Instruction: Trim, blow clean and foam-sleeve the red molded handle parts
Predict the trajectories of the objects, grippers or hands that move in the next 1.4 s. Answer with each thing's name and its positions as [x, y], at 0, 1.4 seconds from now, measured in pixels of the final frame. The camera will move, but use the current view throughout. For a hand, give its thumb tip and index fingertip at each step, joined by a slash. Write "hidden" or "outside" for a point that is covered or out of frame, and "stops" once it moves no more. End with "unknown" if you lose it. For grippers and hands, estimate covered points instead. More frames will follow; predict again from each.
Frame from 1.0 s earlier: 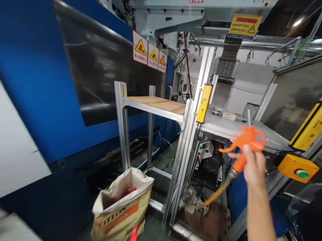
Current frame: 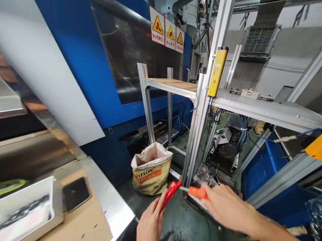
orange air blow gun: [199, 193] [187, 212]
red molded handle with black grip: [170, 194] [162, 204]
left hand: [164, 208]/[168, 193] [161, 203]/[165, 201]

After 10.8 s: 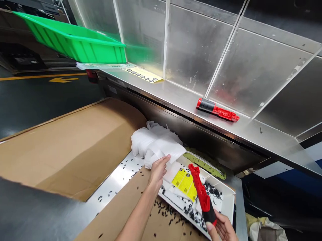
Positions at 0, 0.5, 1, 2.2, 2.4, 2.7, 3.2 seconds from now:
red molded handle with black grip: hidden hidden hidden [194, 206] [199, 212] [197, 217] [198, 237]
white foam sleeve: [167, 150] [170, 160] [180, 163] [185, 194] [194, 202] [194, 208] [199, 225]
left hand: [169, 154]/[169, 159] [180, 162]/[178, 172] [189, 173]/[186, 166] [190, 199]/[192, 191] [193, 206]/[200, 203] [193, 210]/[199, 210] [192, 221]/[203, 224]

